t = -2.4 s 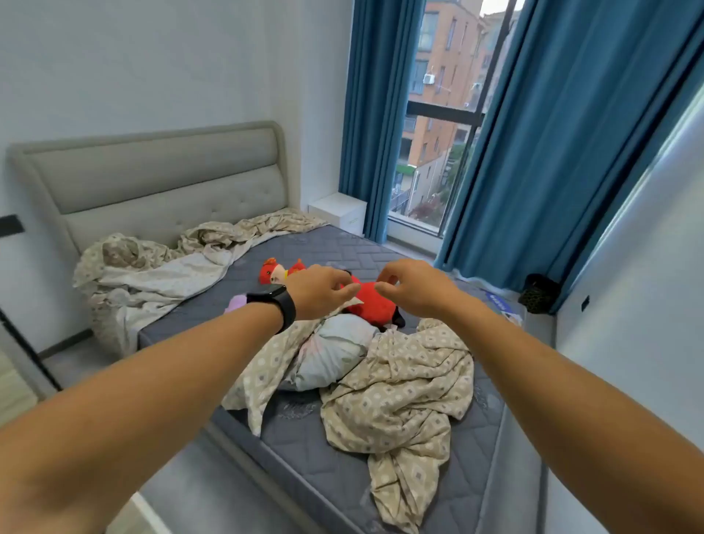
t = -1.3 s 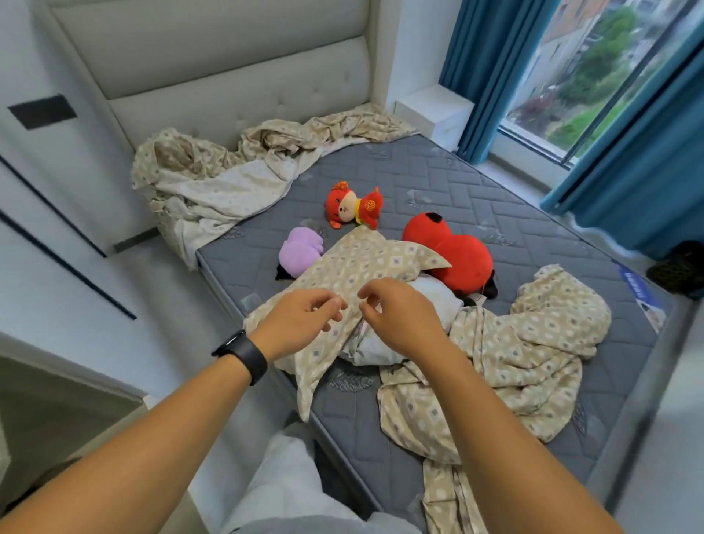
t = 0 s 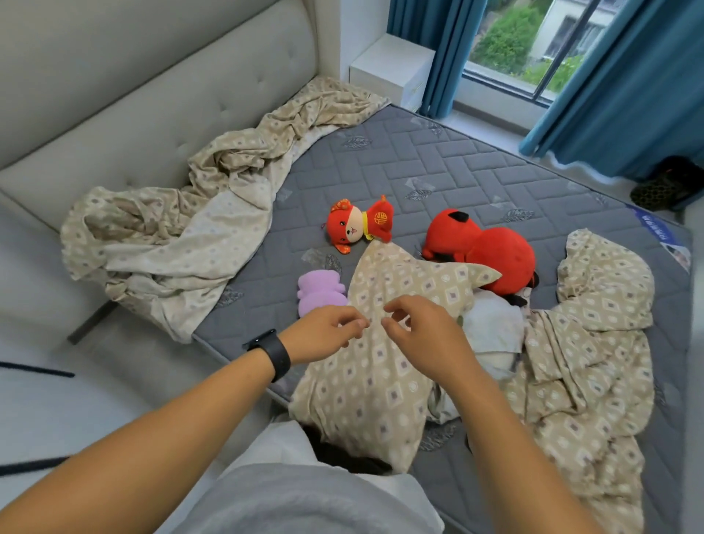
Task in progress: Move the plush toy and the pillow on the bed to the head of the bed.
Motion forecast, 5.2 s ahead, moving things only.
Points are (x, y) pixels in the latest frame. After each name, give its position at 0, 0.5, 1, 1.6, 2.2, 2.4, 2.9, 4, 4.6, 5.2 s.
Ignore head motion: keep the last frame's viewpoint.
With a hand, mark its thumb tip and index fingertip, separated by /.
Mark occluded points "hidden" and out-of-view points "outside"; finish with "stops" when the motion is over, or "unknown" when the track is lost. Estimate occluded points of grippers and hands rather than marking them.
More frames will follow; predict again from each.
beige patterned bed sheet: (220, 198) (220, 198) (220, 198) (220, 198) (209, 189) (202, 188) (211, 179) (258, 195) (233, 199) (244, 205)
left hand: (366, 320)/(369, 329) (286, 276)/(294, 285) (215, 262)/(223, 267) (105, 227)/(107, 222) (102, 201)/(117, 201) (106, 196)/(104, 199) (151, 174)/(169, 190) (274, 232)/(284, 235) (206, 241)/(215, 235) (254, 266)/(262, 270)
right hand: (384, 315)/(384, 306) (309, 270)/(313, 263) (236, 243)/(242, 239) (122, 198)/(133, 195) (110, 181)/(125, 187) (129, 178)/(137, 195) (153, 165)/(150, 172) (276, 212)/(281, 218) (247, 236)/(261, 232) (300, 272)/(312, 269)

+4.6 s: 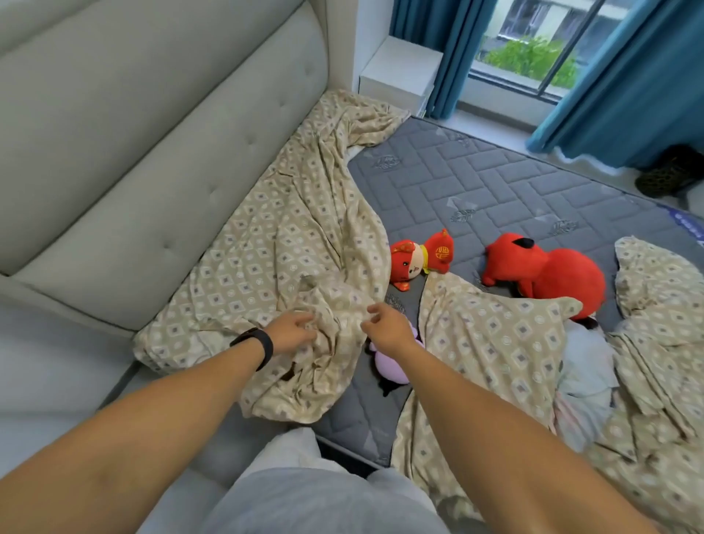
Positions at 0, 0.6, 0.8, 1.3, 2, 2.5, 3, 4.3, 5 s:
purple plush toy: (392, 363) (392, 363) (392, 363) (398, 343) (389, 362) (351, 315) (261, 227) (330, 212) (330, 212)
beige patterned pillow: (489, 363) (489, 363) (489, 363) (489, 363) (489, 363) (489, 363) (489, 363) (489, 363) (468, 389)
left hand: (317, 334)/(314, 318) (369, 352)/(373, 352) (391, 360)/(392, 363) (387, 358)/(389, 367) (346, 338)/(349, 343) (337, 285)/(322, 283) (236, 224)/(213, 215) (464, 328)/(462, 329) (505, 382)/(497, 380)
right hand: (363, 322)/(369, 311) (413, 347)/(417, 337) (427, 359)/(429, 352) (406, 361)/(412, 347) (384, 338)/(403, 350) (362, 285)/(371, 311) (260, 209)/(283, 196) (508, 337)/(509, 332) (533, 404)/(544, 404)

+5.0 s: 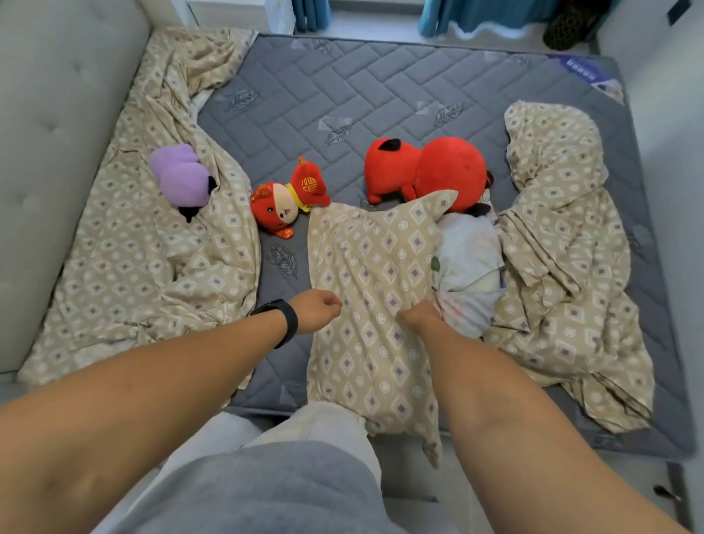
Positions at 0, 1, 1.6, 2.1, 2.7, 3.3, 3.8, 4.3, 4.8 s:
beige patterned pillow: (372, 314) (286, 286) (174, 296) (4, 263) (88, 233) stops
left hand: (338, 306)/(340, 305) (232, 265)/(231, 275) (106, 262)/(124, 265) outside (29, 201)/(38, 181) (275, 242)/(281, 245) (369, 275)/(372, 278) (304, 247)/(307, 251) (272, 226)/(270, 221)
right hand: (398, 313)/(418, 308) (287, 205)/(289, 212) (173, 225)/(190, 219) (15, 213)/(26, 190) (76, 243)/(107, 239) (298, 267)/(307, 267) (401, 267)/(404, 276) (351, 241)/(359, 247) (294, 222)/(302, 205)

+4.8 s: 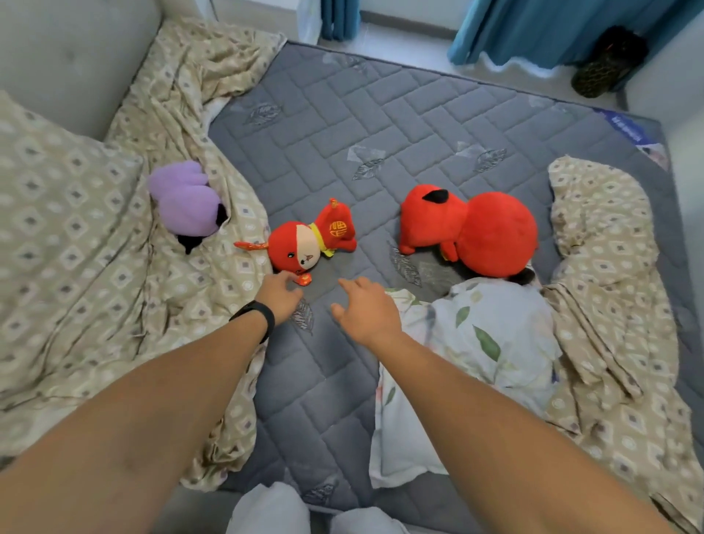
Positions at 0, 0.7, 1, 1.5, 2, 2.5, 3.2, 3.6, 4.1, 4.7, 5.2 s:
small red plush with yellow collar: (311, 239) (311, 239) (318, 251) (291, 375) (282, 359) (196, 265) (141, 256) stops
left hand: (299, 291)/(295, 281) (260, 268)/(252, 262) (289, 284)/(291, 288) (292, 331)/(290, 318) (230, 421)/(217, 434) (0, 333)/(45, 333) (70, 364)/(44, 381) (236, 392)/(235, 405) (469, 419)/(459, 418) (480, 316)/(478, 326) (418, 221)/(414, 213)
right hand: (335, 301)/(344, 276) (311, 291)/(316, 271) (311, 310)/(318, 295) (295, 368)/(322, 306) (262, 456)/(293, 357) (37, 356)/(123, 295) (141, 361)/(189, 332) (324, 375)/(344, 355) (521, 409)/(520, 391) (528, 361)/(529, 351) (455, 228)/(470, 214)

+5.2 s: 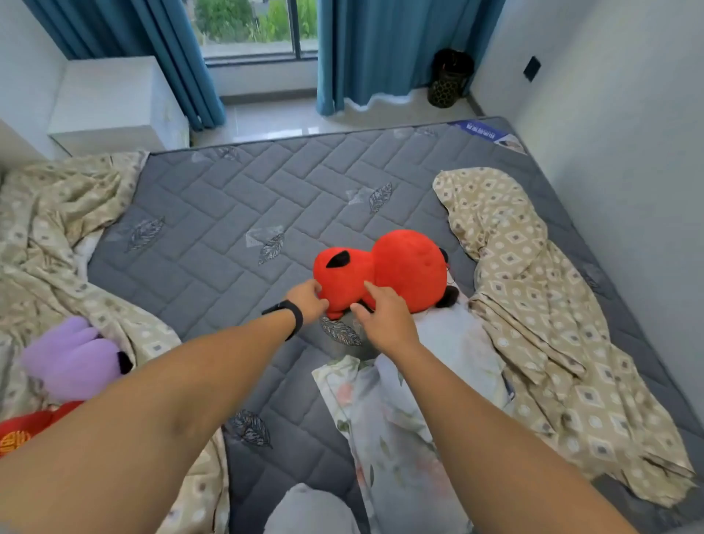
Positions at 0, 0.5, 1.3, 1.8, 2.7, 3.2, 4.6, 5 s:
large red plush with black ears: (382, 273) (383, 274) (384, 315) (396, 389) (267, 466) outside outside outside
left hand: (325, 303)/(319, 294) (348, 282)/(347, 268) (375, 312)/(381, 315) (411, 390)/(406, 398) outside outside unknown
right hand: (355, 306)/(365, 283) (386, 319)/(399, 302) (432, 364)/(439, 357) (498, 464)/(496, 457) outside outside (176, 489)/(191, 426) (468, 437)/(477, 431)

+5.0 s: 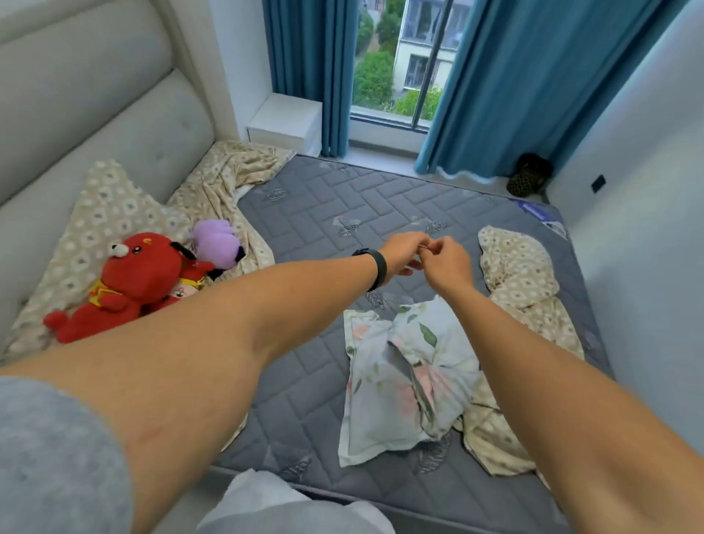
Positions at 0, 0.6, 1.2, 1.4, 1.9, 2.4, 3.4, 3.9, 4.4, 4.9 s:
white floral pillow: (405, 374) (405, 374) (405, 374) (405, 374) (405, 374) (404, 365) (402, 360) (415, 352) (410, 316) (346, 339)
right hand: (424, 250)/(429, 253) (442, 307)/(450, 306) (505, 350)/(505, 351) (502, 352)/(502, 354) (482, 347)/(480, 352) (493, 362)/(490, 366) (490, 382)/(488, 386) (502, 382)/(500, 376) (518, 312)/(522, 327) (423, 308)/(418, 317)

